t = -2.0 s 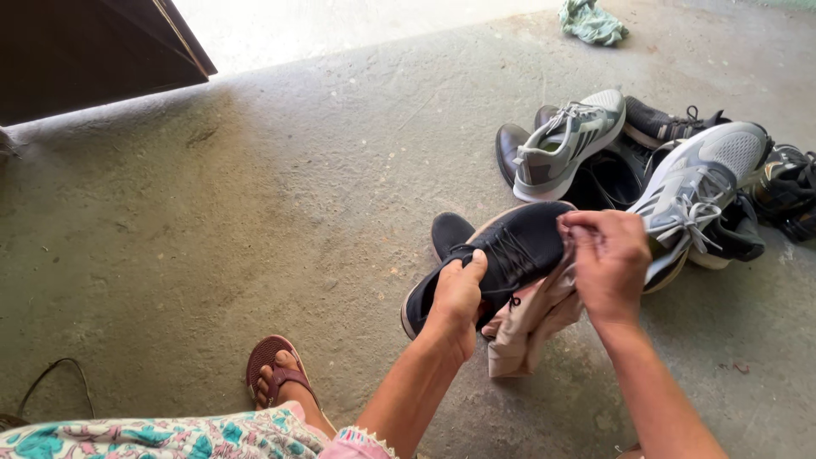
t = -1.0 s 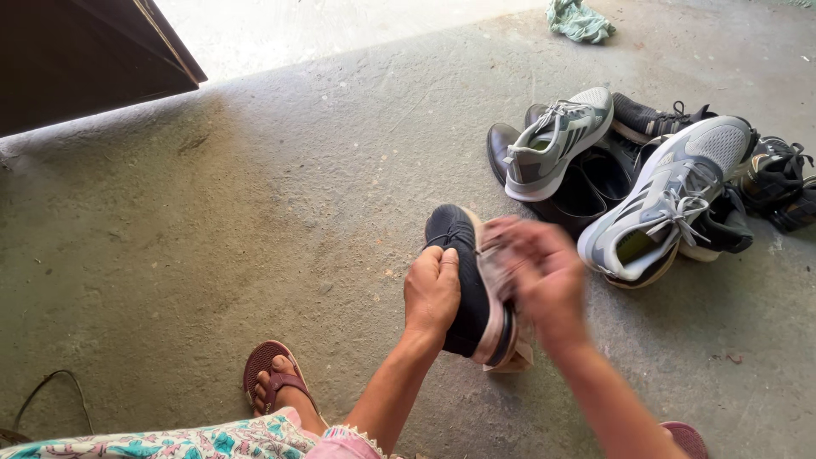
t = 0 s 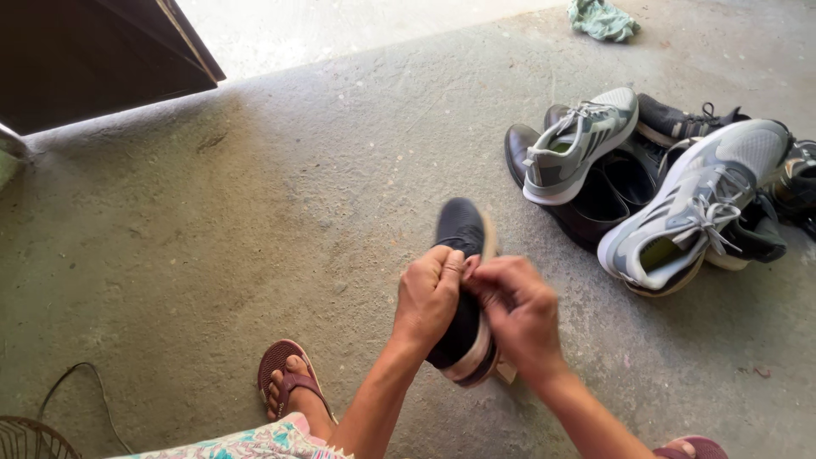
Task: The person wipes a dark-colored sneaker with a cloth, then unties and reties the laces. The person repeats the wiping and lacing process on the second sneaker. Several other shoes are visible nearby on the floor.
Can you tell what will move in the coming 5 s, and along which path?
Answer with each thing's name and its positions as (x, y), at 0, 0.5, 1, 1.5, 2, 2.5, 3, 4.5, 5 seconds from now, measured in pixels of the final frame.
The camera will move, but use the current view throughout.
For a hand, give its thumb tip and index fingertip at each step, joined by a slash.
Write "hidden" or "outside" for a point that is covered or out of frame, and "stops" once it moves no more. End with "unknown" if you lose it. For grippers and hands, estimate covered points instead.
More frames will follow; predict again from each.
black knit sneaker: (464, 293) (451, 300) (454, 300) (393, 281) (404, 284) (406, 264) (411, 277) (415, 286) (404, 258)
black knit sneaker: (462, 251) (462, 251) (462, 251) (462, 251) (519, 254) (498, 241) stops
pink and beige cloth: (497, 325) (498, 328) (511, 317) (504, 327) (565, 326) (490, 280) (463, 288) (465, 311) (465, 309)
left hand: (457, 247)/(454, 273) (440, 249)/(440, 276) (462, 286)/(445, 280) (414, 285)/(403, 266) (429, 312)/(440, 288) (407, 297)/(389, 273) (402, 301)/(392, 282) (407, 306)/(397, 292) (404, 286)/(394, 279)
right hand: (473, 284)/(471, 275) (467, 307)/(460, 297) (499, 272)/(496, 265) (470, 351)/(470, 330) (550, 281)/(556, 270) (437, 284)/(428, 268) (455, 241)/(451, 229) (437, 283)/(432, 258) (467, 283)/(458, 267)

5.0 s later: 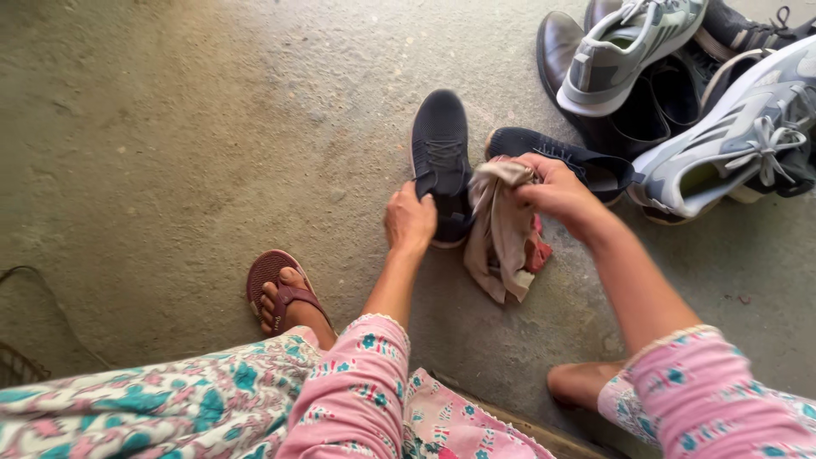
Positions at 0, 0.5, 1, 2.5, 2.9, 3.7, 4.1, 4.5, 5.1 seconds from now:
black knit sneaker: (441, 166) (455, 164) (452, 155) (484, 145) (484, 145) (481, 175) (484, 178) (480, 184) (481, 205)
pink and beige cloth: (504, 229) (496, 262) (516, 217) (517, 178) (792, 24) (545, 117) (528, 197) (555, 239) (560, 240)
left hand: (427, 197)/(414, 188) (441, 198)/(424, 179) (448, 206)/(424, 178) (530, 106)/(526, 89) (442, 125)/(420, 105) (449, 176)/(427, 154) (465, 188)/(458, 161) (484, 175)/(487, 152) (493, 179)/(495, 143)
right hand: (511, 200)/(500, 181) (490, 273)/(476, 246) (462, 191)/(441, 153) (517, 196)/(536, 139) (674, 77)/(703, 58) (594, 133)/(597, 104) (564, 208)/(568, 175) (552, 216)/(554, 177) (524, 218)/(515, 189)

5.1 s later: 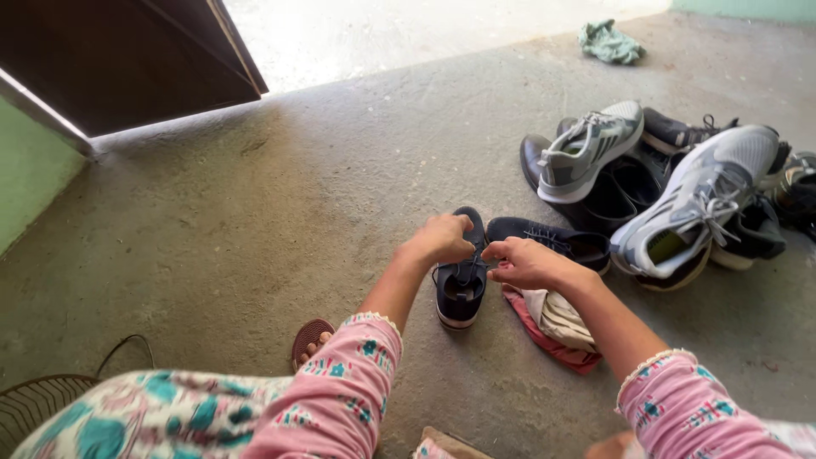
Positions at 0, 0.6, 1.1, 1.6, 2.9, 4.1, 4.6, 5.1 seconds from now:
black knit sneaker: (462, 270) (457, 255) (451, 258) (454, 258) (453, 264) (444, 281) stops
left hand: (465, 249)/(468, 225) (458, 259)/(458, 253) (454, 257)/(449, 250) (447, 246)/(448, 241) (442, 269)/(448, 250) (445, 261)/(445, 254) (427, 273)/(432, 265) (433, 275)/(438, 274)
right hand: (492, 277)/(487, 257) (474, 274)/(472, 266) (464, 265)/(462, 246) (469, 269)/(461, 243) (461, 249)/(460, 247) (474, 294)/(475, 283) (467, 279)/(452, 256) (455, 281)/(452, 269)

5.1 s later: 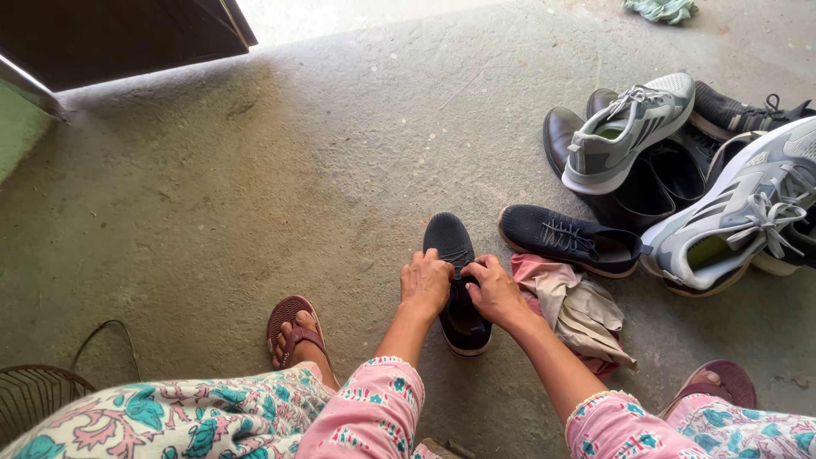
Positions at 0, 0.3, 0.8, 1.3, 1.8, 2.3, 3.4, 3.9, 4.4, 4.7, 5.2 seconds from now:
left hand: (444, 278)/(450, 277) (447, 281)/(450, 274) (458, 267)/(454, 265) (442, 253)/(437, 242) (435, 278)/(436, 267) (458, 298)/(440, 262) (459, 300)/(451, 259) stops
right hand: (468, 286)/(465, 272) (472, 292)/(465, 270) (473, 294)/(465, 267) (457, 303)/(464, 284) (464, 303)/(467, 292) (474, 275)/(477, 274) (465, 270)/(470, 271) (474, 254)/(475, 267) (482, 240)/(481, 241) (475, 266)/(473, 258) (475, 259)/(477, 257)

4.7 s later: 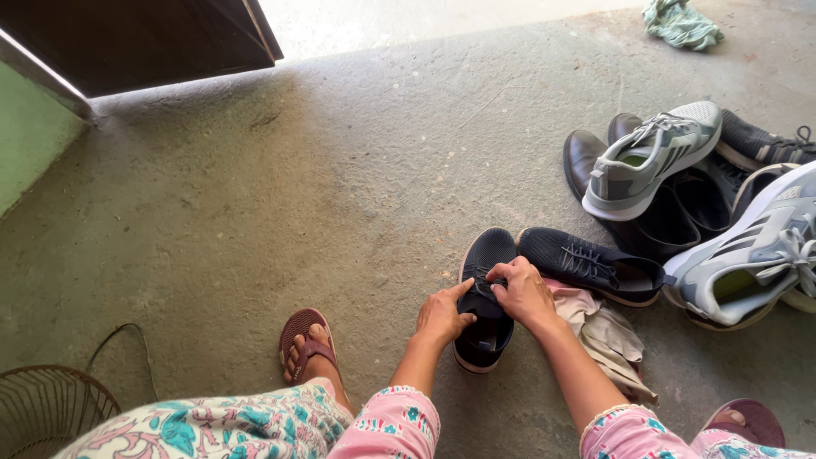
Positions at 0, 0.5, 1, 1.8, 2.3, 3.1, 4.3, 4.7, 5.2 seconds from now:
black knit sneaker: (486, 300) (485, 300) (488, 303) (484, 309) (485, 315) (489, 315) (490, 322) (485, 320) (483, 317)
left hand: (474, 322)/(470, 279) (474, 322)/(471, 280) (468, 322)/(468, 280) (453, 324)/(463, 284) (455, 329)/(462, 289) (454, 330)/(464, 291) (454, 334)/(468, 297) (452, 332)/(465, 296) (448, 321)/(460, 291)
right hand: (494, 286)/(492, 277) (494, 278)/(495, 276) (499, 266)/(498, 272) (492, 291)/(495, 287) (501, 286)/(499, 280) (505, 284)/(507, 292) (507, 280)/(509, 289) (499, 284)/(509, 288) (516, 265)/(516, 274)

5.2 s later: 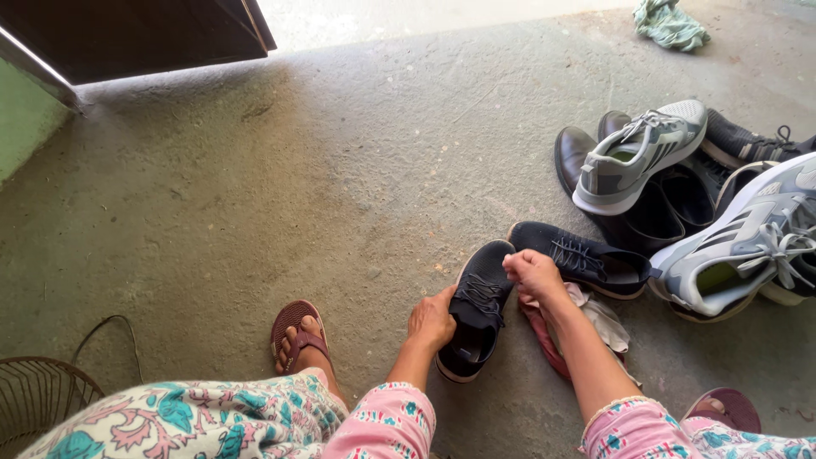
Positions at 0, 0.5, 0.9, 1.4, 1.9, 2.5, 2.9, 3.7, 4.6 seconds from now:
black knit sneaker: (476, 310) (463, 294) (469, 294) (474, 297) stops
left hand: (441, 314)/(453, 285) (451, 308)/(433, 282) (457, 311)/(439, 291) (447, 298)/(439, 299) (401, 262)/(395, 268) (456, 292)/(453, 279) (431, 285)/(430, 287) (443, 296)/(439, 292) (459, 285)/(451, 285)
right hand: (508, 260)/(508, 268) (495, 301)/(495, 302) (540, 282)/(535, 290) (511, 303)/(508, 292) (535, 298)/(533, 299) (501, 299)/(502, 289) (512, 293)/(517, 292) (516, 298)/(519, 293) (502, 293)/(511, 293)

